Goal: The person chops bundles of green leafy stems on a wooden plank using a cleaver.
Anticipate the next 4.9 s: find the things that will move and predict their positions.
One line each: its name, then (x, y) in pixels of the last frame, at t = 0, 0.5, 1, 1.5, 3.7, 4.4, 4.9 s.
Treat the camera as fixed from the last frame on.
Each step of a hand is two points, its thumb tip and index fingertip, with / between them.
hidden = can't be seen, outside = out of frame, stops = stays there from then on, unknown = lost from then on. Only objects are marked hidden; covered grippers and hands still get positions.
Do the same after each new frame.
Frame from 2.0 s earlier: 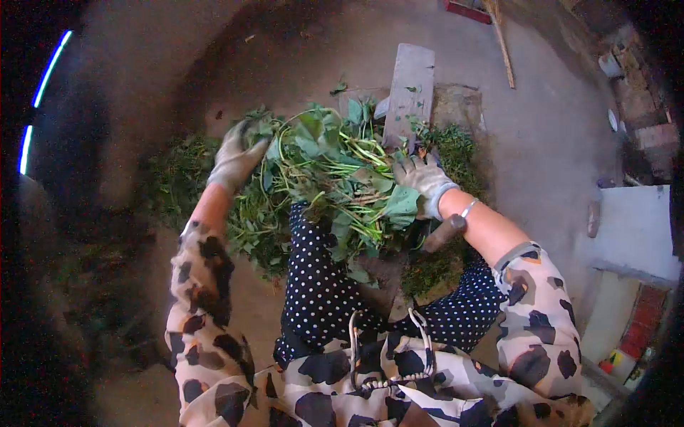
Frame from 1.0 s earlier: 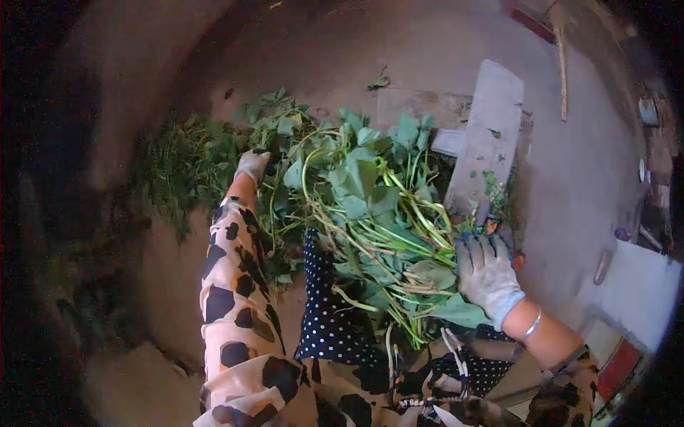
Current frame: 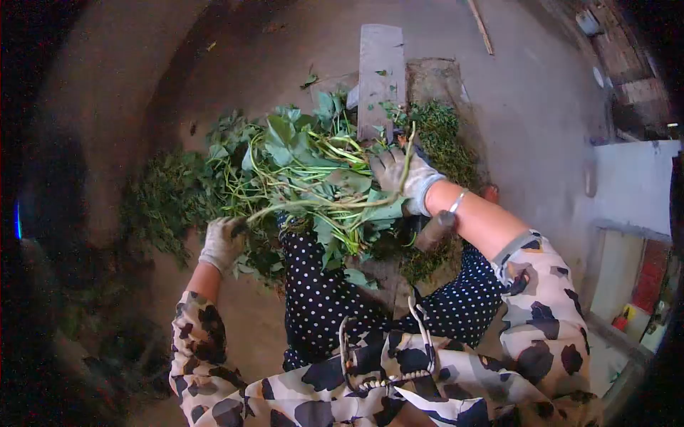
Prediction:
bundle of green leafy stems: (326, 181) (335, 190) (344, 187) (342, 189) (334, 176) (337, 179) (293, 182)
single long green stem: (326, 204) (358, 166) hidden hidden hidden hidden hidden
left hand: (242, 236)/(243, 220) (334, 161)/(334, 126) (357, 137)/(341, 131) (369, 138)/(345, 130) (372, 214)/(383, 166) (384, 206)/(384, 162) (256, 208)/(239, 176)
right hand: (391, 198)/(376, 155) (400, 211)/(375, 164) (396, 202)/(376, 158) (397, 205)/(379, 163) (388, 232)/(383, 213) (376, 232)/(370, 220) (279, 249)/(264, 230)

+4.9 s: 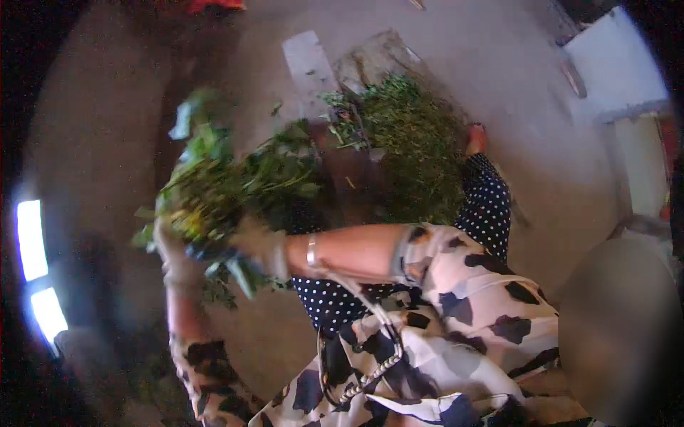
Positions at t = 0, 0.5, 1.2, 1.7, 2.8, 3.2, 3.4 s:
bundle of green leafy stems: (219, 192) (123, 344) (296, 182) (299, 182) (293, 181) (292, 174) (297, 176)
cleaver with wooden handle: (377, 176) (377, 176) (377, 176) (377, 176) (377, 176) (357, 71) (373, 123)
left hand: (195, 222)/(181, 203) (173, 301)/(151, 280) (347, 179)/(334, 151) (349, 179)/(330, 146) (337, 179)/(325, 140) (337, 181)/(327, 145) (336, 183)/(327, 146)
right hand: (219, 248)/(215, 241) (201, 336)/(193, 363) (355, 164)/(330, 170) (356, 156)/(334, 116) (354, 152)/(335, 110) (319, 15)/(312, 24) (332, 66)/(330, 67)

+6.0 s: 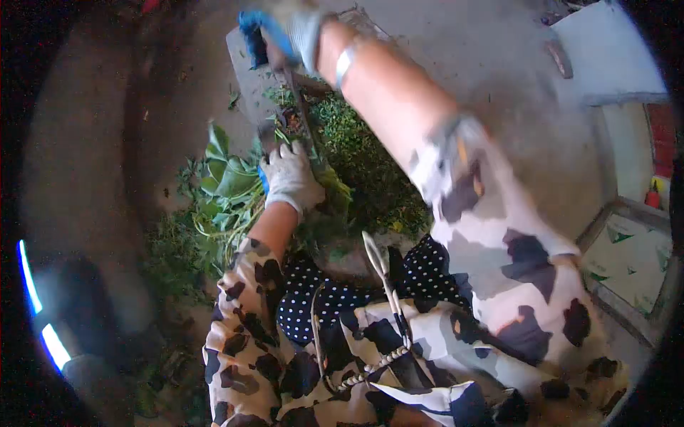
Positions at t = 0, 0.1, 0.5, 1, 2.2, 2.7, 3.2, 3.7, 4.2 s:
bundle of green leafy stems: (254, 187) (252, 189) (253, 190) (246, 190) (242, 229) (239, 202) stops
cleaver with wooden handle: (296, 91) (314, 136) (288, 88) (332, 209) (332, 209) (315, 175) (324, 178) (310, 159) (293, 143)
left hand: (314, 188)/(293, 145) (314, 186)/(293, 145) (314, 186)/(291, 146) (308, 185)/(291, 147) (328, 227)/(281, 189) (288, 202)/(269, 162) (301, 214)/(275, 168) (303, 206)/(279, 164) (302, 202)/(280, 158)
right hand: (250, 58)/(253, 53) (265, 86)/(264, 77) (236, 44)/(248, 49) (311, 183)/(300, 132) (321, 204)/(303, 173) (297, 183)/(292, 159) (273, 120)/(278, 129) (251, 91)/(259, 91) (248, 69)/(255, 76)

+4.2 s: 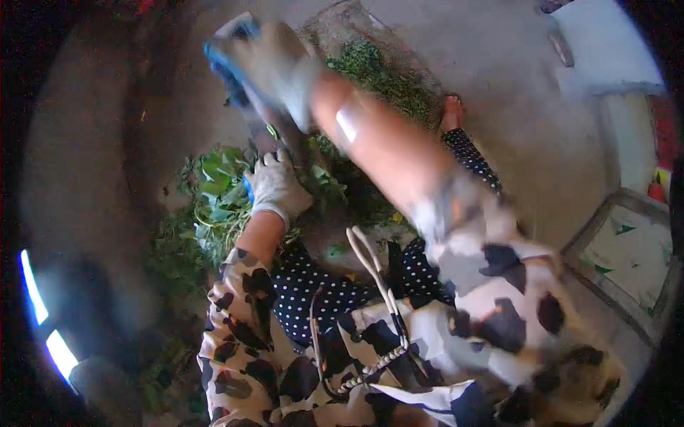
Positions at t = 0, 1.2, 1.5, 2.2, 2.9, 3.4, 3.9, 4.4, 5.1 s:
bundle of green leafy stems: (237, 194) (231, 190) (242, 191) (243, 192) (241, 212) (243, 210) (246, 198) (236, 187) (238, 188)
cleaver with wooden handle: (289, 133) (300, 157) (278, 98) (335, 201) (335, 201) (335, 201) (330, 144) (301, 167) (279, 76)
left hand: (301, 192)/(277, 150) (315, 181)/(297, 146) (309, 180)/(286, 146) (311, 178)/(286, 141) (314, 205)/(275, 159) (316, 215)/(278, 168) (303, 194)/(281, 152) (308, 197)/(284, 153) (310, 197)/(283, 150)
right hand: (240, 64)/(248, 70) (269, 146)/(265, 136) (214, 44)/(220, 40) (327, 182)/(302, 140) (306, 188)/(290, 148) (316, 186)/(303, 156) (255, 59)/(252, 63) (264, 138)/(264, 125) (224, 31)/(239, 47)

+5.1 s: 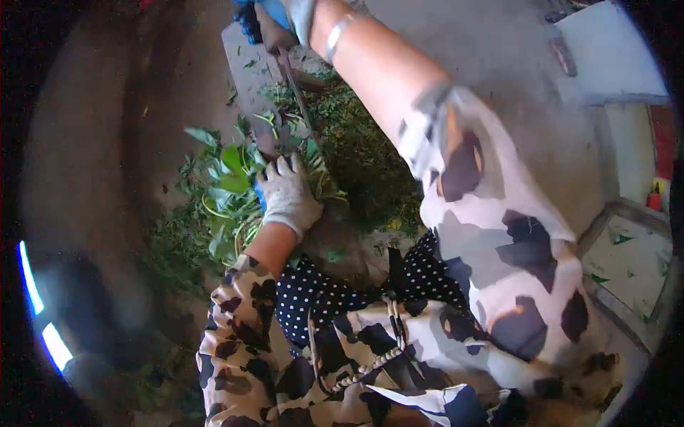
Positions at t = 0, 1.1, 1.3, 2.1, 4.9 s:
cleaver with wooden handle: (292, 83) (283, 85) (306, 157) (353, 198) (304, 87)
left hand: (313, 200)/(288, 154) (310, 195)/(290, 151) (311, 176)/(286, 141) (315, 187)/(291, 136) (305, 205)/(286, 157)
right hand: (241, 38)/(254, 55) (219, 23)/(227, 33) (246, 70)/(250, 78) (330, 181)/(303, 143) (243, 45)/(249, 43)

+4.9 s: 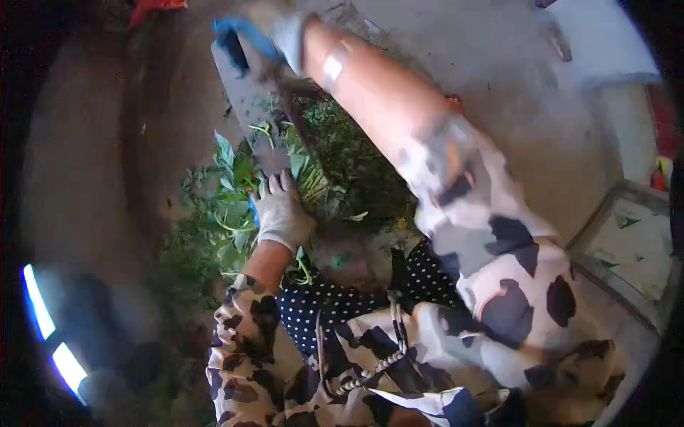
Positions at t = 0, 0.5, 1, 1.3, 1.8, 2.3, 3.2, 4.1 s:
bundle of green leafy stems: (246, 208) (247, 201) (248, 207) (241, 209) (242, 211) (243, 203) (246, 209) (247, 233)
cleaver with wooden handle: (286, 101) (292, 95) (305, 130) (300, 178) (285, 171) (291, 153) (339, 210) (339, 210)
left hand: (302, 216)/(279, 171) (308, 213)/(283, 166) (313, 212)/(288, 165) (307, 194)/(288, 159) (305, 194)/(293, 167) (318, 182)/(293, 148) (311, 197)/(276, 143) (317, 226)/(273, 187)
right hand: (225, 65)/(230, 62) (254, 52)/(242, 34) (249, 90)/(256, 80) (272, 173)/(264, 162) (259, 147)/(254, 134) (228, 83)/(232, 97) (319, 186)/(288, 145) (319, 209)/(301, 180)

